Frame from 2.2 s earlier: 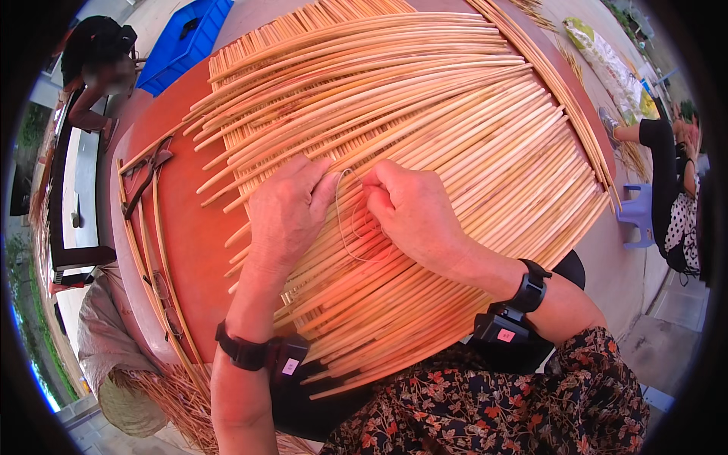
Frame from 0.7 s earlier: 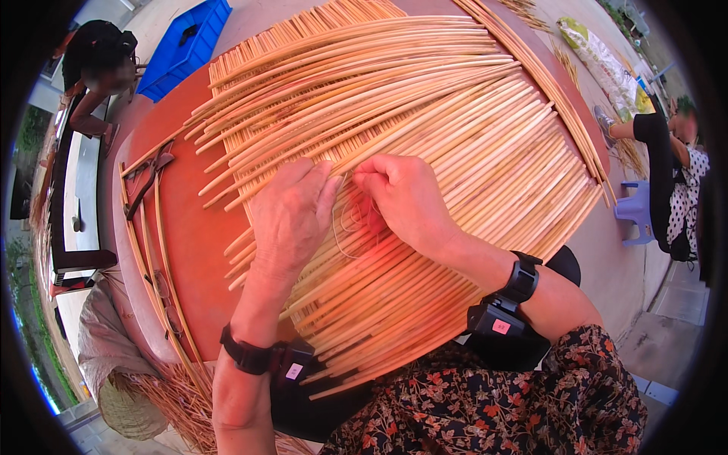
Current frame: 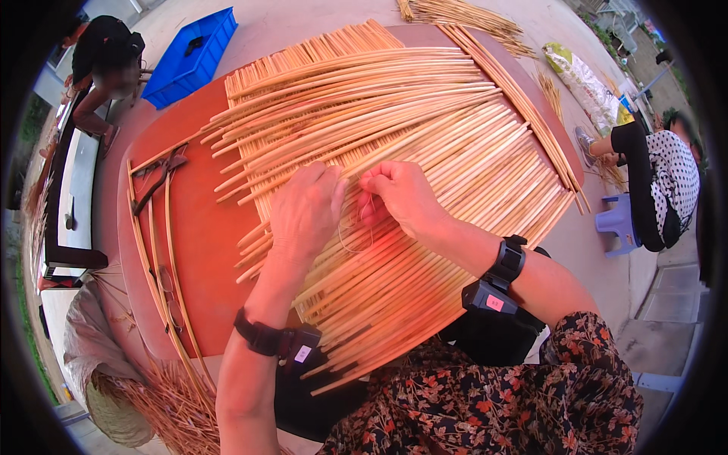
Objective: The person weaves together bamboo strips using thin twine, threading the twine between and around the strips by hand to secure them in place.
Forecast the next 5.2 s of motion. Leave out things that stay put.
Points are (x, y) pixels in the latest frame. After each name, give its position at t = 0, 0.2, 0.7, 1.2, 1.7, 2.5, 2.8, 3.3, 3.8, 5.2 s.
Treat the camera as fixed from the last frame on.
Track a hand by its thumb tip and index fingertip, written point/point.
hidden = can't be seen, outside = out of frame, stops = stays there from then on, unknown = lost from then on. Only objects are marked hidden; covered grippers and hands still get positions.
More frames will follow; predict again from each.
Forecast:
thin twine with needle: (353, 225) (354, 224) (354, 220) (358, 219) (358, 220) (354, 213) (353, 215) (354, 197) (335, 153) (346, 119)
bamboo strip: (373, 158) (373, 158) (363, 163) (360, 164) (360, 166) (364, 154) (361, 154) (368, 165) stops
left hand: (342, 186)/(335, 173) (346, 184)/(340, 173) (343, 184)/(338, 170) (343, 184)/(338, 171) (341, 183)/(339, 170) (338, 179)/(336, 163) (339, 172)/(334, 159) (343, 183)/(341, 172) (341, 183)/(338, 170) (363, 207)/(344, 168)
right hand: (362, 179)/(359, 185) (358, 174)/(355, 179) (361, 149)/(359, 177) (354, 149)/(358, 175) (354, 153)/(358, 172) (379, 146)/(388, 135) (347, 157)/(351, 156) (314, 67)/(315, 74) (358, 52)/(362, 56) (354, 64)/(347, 70)

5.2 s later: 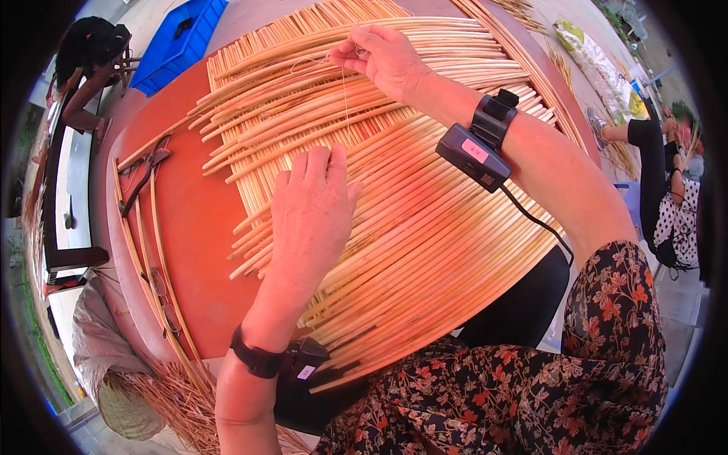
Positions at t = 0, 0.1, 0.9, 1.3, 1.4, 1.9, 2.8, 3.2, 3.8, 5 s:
thin twine with needle: (344, 91) (341, 89) (353, 237) (391, 123) (391, 123) (391, 123) (391, 123) (391, 123) (391, 123) (352, 137)
bamboo strip: (366, 142) (367, 142) (405, 116) (405, 116) (405, 116) hidden hidden hidden hidden hidden
partly woven bamboo strip mat: (421, 225) (421, 225) (421, 225) (445, 208) (444, 209) (443, 202) (424, 205) (422, 206) (420, 208) (416, 214)
left hand: (363, 194)/(341, 150) (377, 198)/(347, 149) (368, 199)/(342, 142) (366, 198)/(343, 139) (367, 199)/(343, 140) (367, 199)/(346, 137) (281, 211)/(274, 206) (328, 162)/(329, 150) (326, 161)/(327, 141) (330, 160)/(333, 147)
right hand: (351, 30)/(343, 38) (348, 29)/(341, 38) (387, 320)/(385, 310) (448, 123)/(451, 110) (461, 110)/(463, 96) (474, 98)/(478, 91) (480, 98)/(482, 90) (479, 98)/(479, 82) (480, 97)/(479, 81) (352, 121)/(353, 116)

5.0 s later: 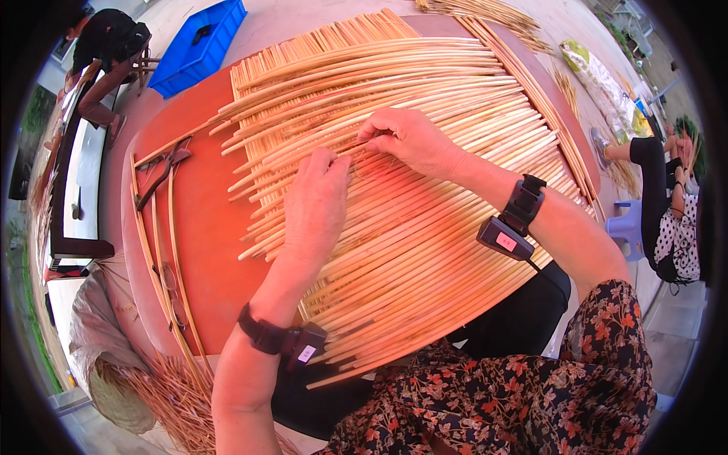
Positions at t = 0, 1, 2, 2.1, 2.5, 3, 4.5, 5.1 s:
thin twine with needle: (366, 156) (375, 149) (387, 207) stops
bamboo strip: hidden hidden hidden hidden (368, 116) (371, 117) (369, 135) (377, 134)
left hand: (346, 176)/(349, 163) (343, 178)/(349, 161) (337, 172)/(343, 156) (335, 164)/(338, 148) (340, 141)/(340, 132) (341, 143)/(342, 133) (325, 160)/(321, 152) (327, 161)/(324, 154)
right hand: (368, 141)/(368, 136) (377, 199)/(373, 189) (415, 136)/(417, 112) (416, 137)/(417, 111) (417, 134)/(418, 111) (417, 133)/(416, 111) (416, 134)/(415, 113) (419, 137)/(421, 125)

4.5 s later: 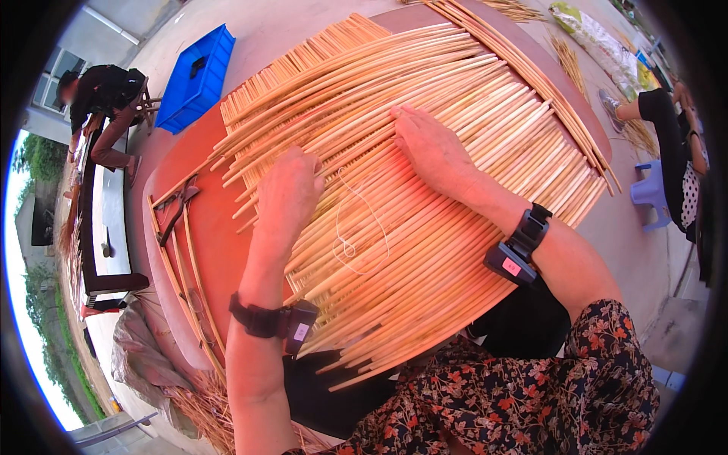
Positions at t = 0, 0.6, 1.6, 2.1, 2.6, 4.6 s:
thin twine with needle: (362, 230) (362, 230) (362, 230) (361, 230) (371, 234) (376, 236)
left hand: (317, 177)/(313, 171) (319, 178)/(314, 172) (334, 181)/(330, 166) stops
right hand: (402, 135)/(398, 114) (405, 137)/(405, 125) (411, 141)/(415, 132) (379, 163)/(381, 152) (366, 178)/(373, 183) (376, 182)/(378, 182)

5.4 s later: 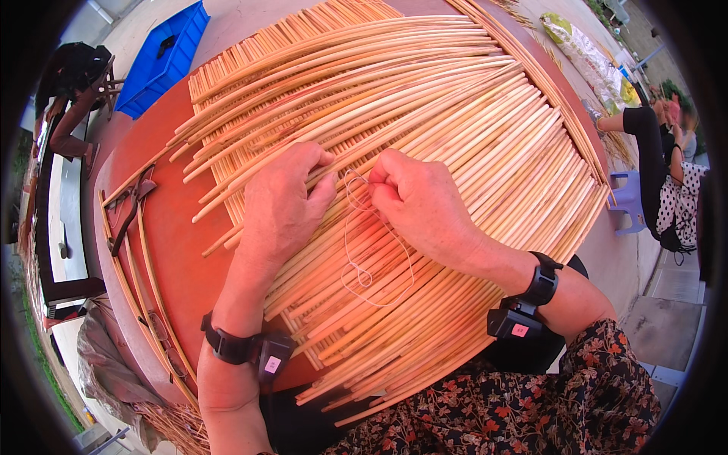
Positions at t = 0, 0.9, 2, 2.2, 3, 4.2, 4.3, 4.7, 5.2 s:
thin twine with needle: (372, 246) (369, 244) (365, 245) (367, 239) (369, 237) (369, 231) (370, 232) (368, 234) (370, 228)
bamboo strip: hidden (367, 147) (375, 144) (373, 142) (371, 144) (382, 136) (384, 136) (378, 137) (369, 142)
right hand: (380, 184)/(380, 182) (375, 180)/(372, 185) (364, 168)/(364, 176) (367, 168)/(366, 178) (365, 163)/(367, 170) (358, 143)/(371, 158) (360, 145)/(371, 158) (366, 151)/(367, 152) (348, 140)/(354, 139)

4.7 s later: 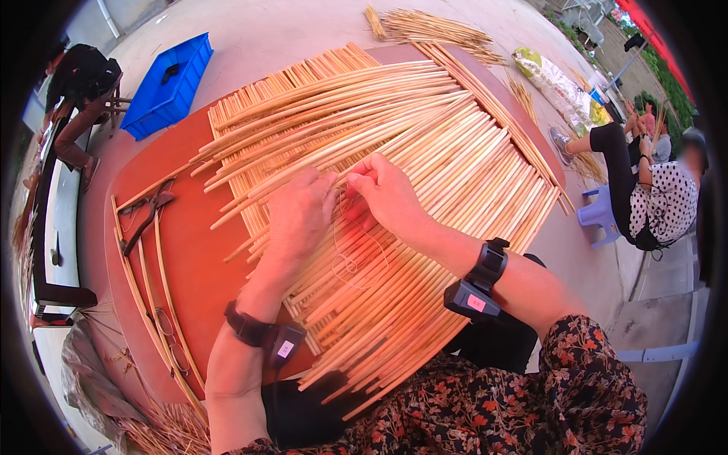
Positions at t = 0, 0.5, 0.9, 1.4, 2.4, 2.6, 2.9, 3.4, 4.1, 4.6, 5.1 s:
thin twine with needle: (355, 247) (356, 243) (354, 241) (349, 195) (338, 157) (335, 143) (329, 125) (327, 121) (389, 249) (398, 205) (398, 205)
left hand: (333, 191)/(333, 176) (336, 189)/(330, 185) (336, 190)/(330, 189) (338, 194)/(332, 190) (338, 192)/(334, 187) (337, 191)/(332, 186) (335, 191)/(332, 187) (336, 192)/(338, 182) (311, 175)/(315, 163) (310, 180)/(313, 165) (319, 182)/(321, 172)
right hand: (354, 175)/(354, 176) (339, 167)/(344, 167) (334, 165)/(340, 166) (323, 42)/(324, 52) (332, 134)/(335, 134) (325, 105)/(327, 115) (314, 61)/(311, 68) (307, 61)/(307, 66) (439, 273)/(416, 246) (443, 125)/(445, 117) (444, 137)/(451, 137)

